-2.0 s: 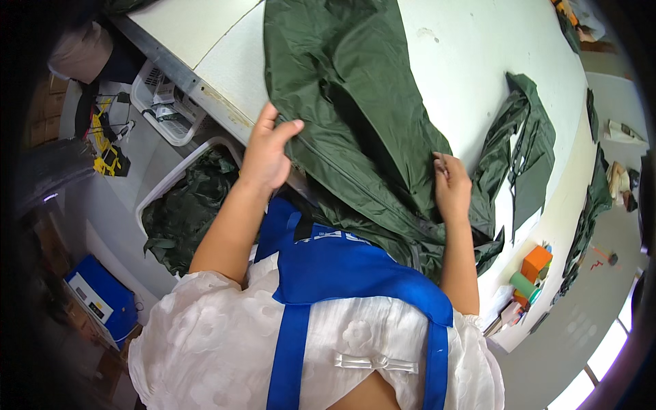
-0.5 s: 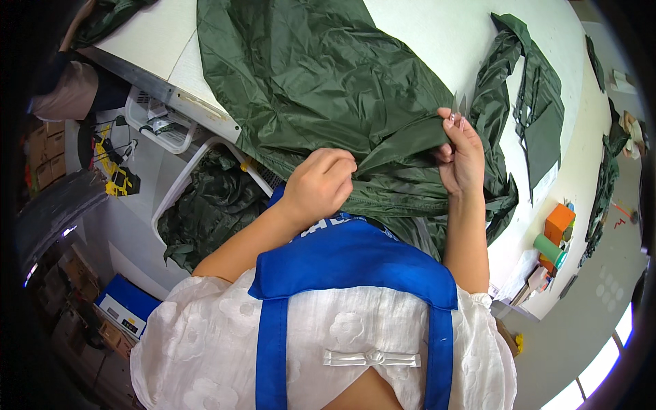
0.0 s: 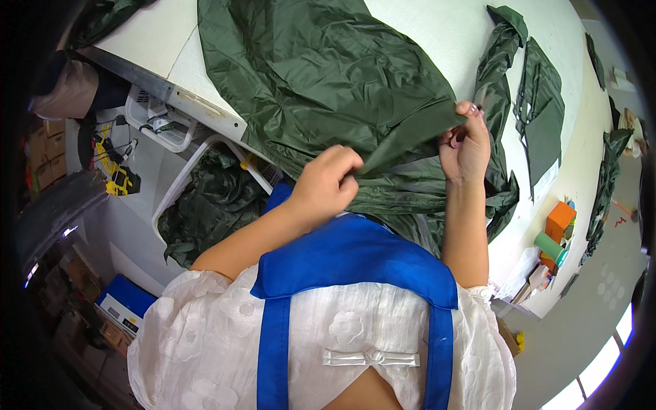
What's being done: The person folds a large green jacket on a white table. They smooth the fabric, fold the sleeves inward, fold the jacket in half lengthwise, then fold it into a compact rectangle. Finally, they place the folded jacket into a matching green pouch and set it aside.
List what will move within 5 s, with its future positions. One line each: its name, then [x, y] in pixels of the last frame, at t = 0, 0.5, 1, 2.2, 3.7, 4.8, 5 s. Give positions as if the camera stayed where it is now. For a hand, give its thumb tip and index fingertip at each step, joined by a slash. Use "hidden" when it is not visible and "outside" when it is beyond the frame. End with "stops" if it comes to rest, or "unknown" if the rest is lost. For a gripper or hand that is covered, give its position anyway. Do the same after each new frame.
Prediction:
large green jacket: [354, 113] [359, 120] [356, 112] [372, 96] [400, 156] stops
pink thread snips: [475, 107] [476, 110] [477, 114] hidden [484, 194] [463, 205] [459, 210]
left hand: [350, 177]/[355, 167] [385, 211]/[385, 209] [380, 207]/[386, 205] [396, 39]/[395, 36] [421, 160]/[433, 110] [430, 174]/[432, 186] [433, 176]/[432, 189]
right hand: [463, 108]/[462, 106] [470, 117]/[475, 120] [466, 111]/[467, 110] [426, 165]/[409, 150] [461, 179]/[462, 173] [457, 219]/[485, 201] [449, 219]/[475, 204]

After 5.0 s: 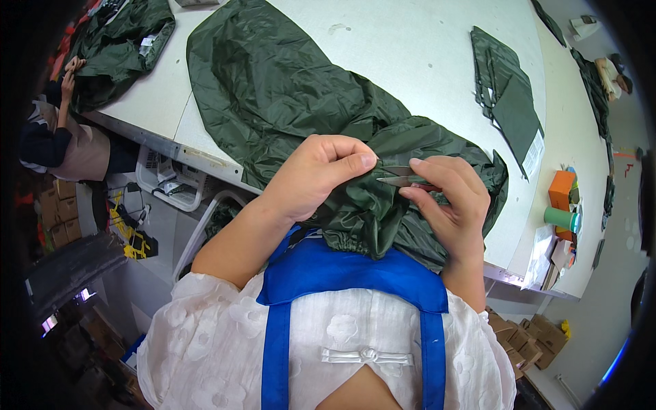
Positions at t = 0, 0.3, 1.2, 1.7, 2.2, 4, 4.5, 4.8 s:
large green jacket: [343, 149] [345, 143] [367, 153] [347, 153] [328, 134] [356, 92] [365, 100] [356, 98]
pink thread snips: [408, 179] [440, 172] [436, 135] [538, 140] [325, 181] [558, 15] outside [470, 11]
left hand: [371, 156]/[378, 169] [374, 173]/[379, 171] [342, 114]/[362, 109] [272, 154]/[246, 148] [259, 159]/[244, 154] [298, 117]/[288, 95] [336, 79]/[341, 69] [330, 68]/[331, 65]
right hand: [405, 192]/[417, 169] [409, 187]/[419, 159] [401, 153]/[420, 149] [541, 133]/[523, 119] [325, 187]/[326, 177] [531, 7]/[521, 1] [453, 11]/[447, 6] [455, 21]/[450, 16]

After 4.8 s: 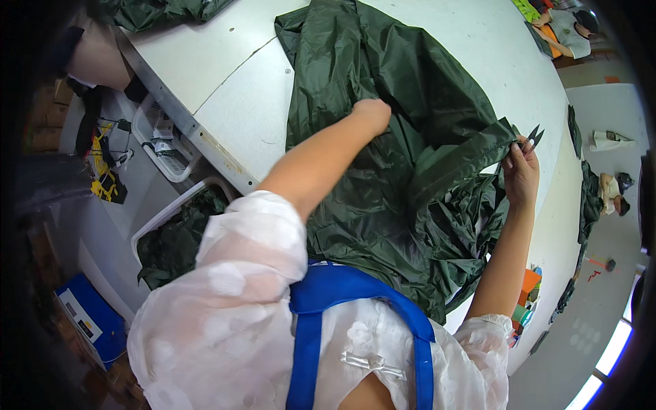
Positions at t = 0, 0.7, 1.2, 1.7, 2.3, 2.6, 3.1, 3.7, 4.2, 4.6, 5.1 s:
large green jacket: [395, 164] [355, 171] [355, 168] [358, 166] [357, 162] [359, 169] [354, 167] [350, 169] [351, 170] [408, 206] [412, 223]
pink thread snips: [531, 141] [409, 144] [316, 172] [325, 175] [342, 181] [349, 192] [359, 184] [349, 200] [358, 201] [379, 200] [493, 286]
left hand: [381, 119]/[382, 115] [272, 183]/[273, 168] [283, 180]/[281, 177] [301, 187]/[298, 185] [310, 194]/[311, 188] [312, 193]/[311, 189] [316, 199]/[315, 195] [317, 202]/[316, 198] [327, 215]/[326, 210] [335, 229]/[339, 223] [324, 189]/[342, 175]
right hand: [514, 144]/[512, 135] [401, 152]/[393, 140] [313, 189]/[314, 180] [321, 192]/[325, 184] [331, 196]/[335, 187] [323, 207]/[333, 201] [343, 202]/[340, 190] [340, 210]/[345, 202] [348, 203]/[353, 198] [361, 199]/[370, 194] [484, 283]/[485, 283]

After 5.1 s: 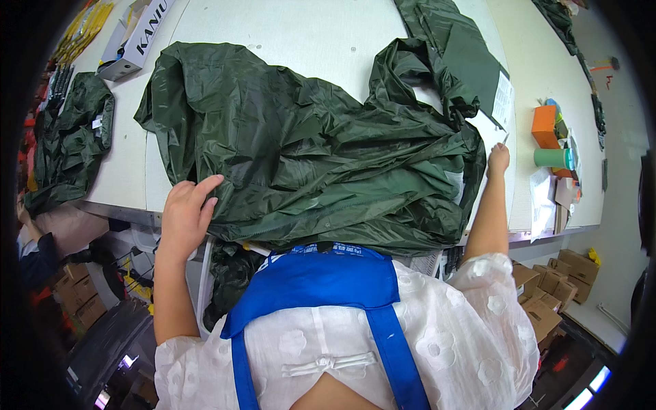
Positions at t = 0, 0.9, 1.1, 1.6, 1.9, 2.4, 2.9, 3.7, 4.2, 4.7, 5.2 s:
large green jacket: [318, 154] [300, 152] [309, 160] [309, 157] [304, 151] [321, 158] [280, 161] [250, 181] [281, 162] [295, 153] [299, 149]
pink thread snips: [504, 140] [486, 150] stops
left hand: [211, 197]/[212, 177] [140, 160]/[142, 141] [148, 179]/[145, 143] [158, 185]/[154, 144] [156, 191]/[146, 149] [154, 187]/[144, 147] [151, 187]/[140, 142] [124, 126]/[110, 90] [119, 136]/[117, 106] [338, 172]/[337, 160] [337, 176]/[332, 171]
right hand: [493, 144]/[496, 143] [428, 192]/[436, 173] [447, 216]/[447, 210] [439, 183]/[459, 168] [459, 180]/[468, 172] [466, 197]/[471, 184] [450, 166]/[464, 154] [249, 160]/[265, 155] [435, 197]/[444, 200] [417, 182]/[419, 177] [414, 183]/[419, 179]

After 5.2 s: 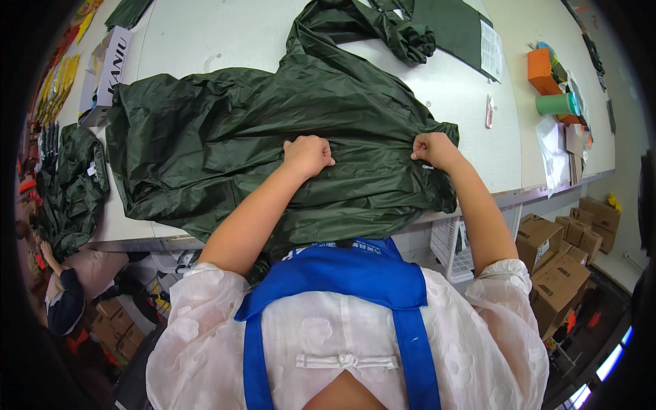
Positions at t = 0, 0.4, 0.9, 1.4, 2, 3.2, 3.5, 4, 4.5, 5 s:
large green jacket: [287, 143] [295, 145] [275, 139] [267, 143] [264, 145] [265, 147] [261, 150] [215, 175] [211, 172] [184, 197]
left hand: [331, 164]/[324, 159] [263, 173]/[262, 167] [240, 181]/[239, 177] [234, 184]/[231, 181] [232, 187]/[231, 184] [233, 179]/[226, 176] [215, 195]/[206, 189] [195, 233]/[188, 227] [186, 193]/[186, 174] [158, 221]/[160, 215]
right hand: [414, 157]/[419, 152] [452, 138]/[457, 134] [310, 159]/[311, 152] [311, 163]/[318, 158] [310, 163]/[317, 158] [311, 156]/[319, 151] [315, 154]/[322, 149] [230, 208]/[207, 190] [210, 230]/[203, 223] [207, 232]/[199, 231]

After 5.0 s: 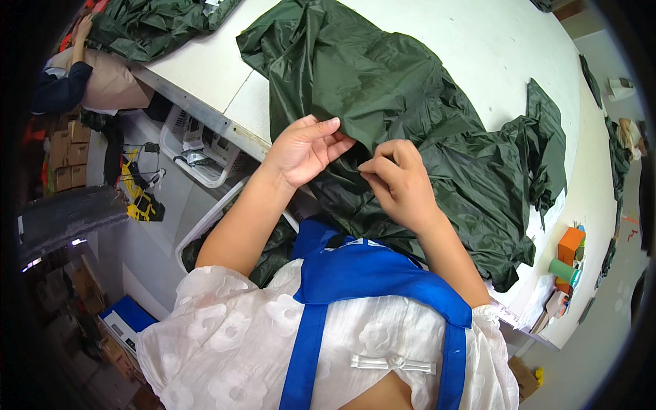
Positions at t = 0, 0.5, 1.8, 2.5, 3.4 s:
left hand: [330, 116]/[335, 114] [338, 124]/[345, 120] [342, 174]/[343, 164] [343, 183]/[359, 174] [355, 184]/[353, 167]
right hand: [372, 176]/[371, 169] [355, 186]/[358, 173] [366, 185]/[374, 182] [375, 200]/[375, 191] [371, 183]/[383, 179]

